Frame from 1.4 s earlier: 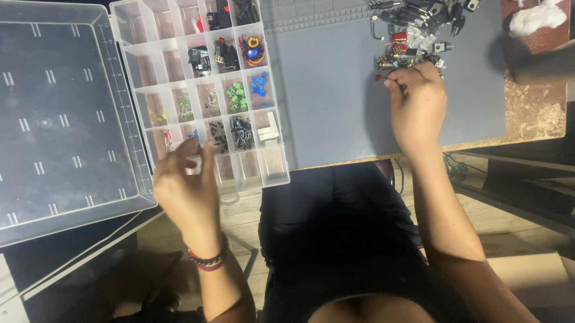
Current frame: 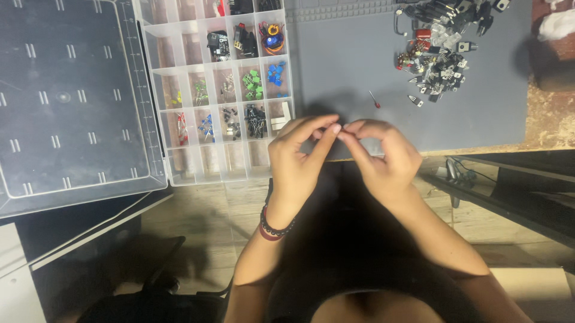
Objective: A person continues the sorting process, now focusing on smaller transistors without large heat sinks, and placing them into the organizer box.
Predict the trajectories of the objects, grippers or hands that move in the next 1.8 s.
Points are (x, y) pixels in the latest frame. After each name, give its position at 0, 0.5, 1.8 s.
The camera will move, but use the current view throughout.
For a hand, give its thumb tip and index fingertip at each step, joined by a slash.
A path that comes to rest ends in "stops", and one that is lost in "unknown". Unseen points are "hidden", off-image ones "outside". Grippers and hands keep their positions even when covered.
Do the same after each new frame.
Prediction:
small thin-legged component: (341, 128) (330, 129) (281, 146)
left hand: (338, 128)/(336, 117) (321, 129)/(326, 125) (270, 145)/(277, 138)
right hand: (339, 129)/(352, 135) (330, 128)/(337, 122) (287, 145)/(285, 157)

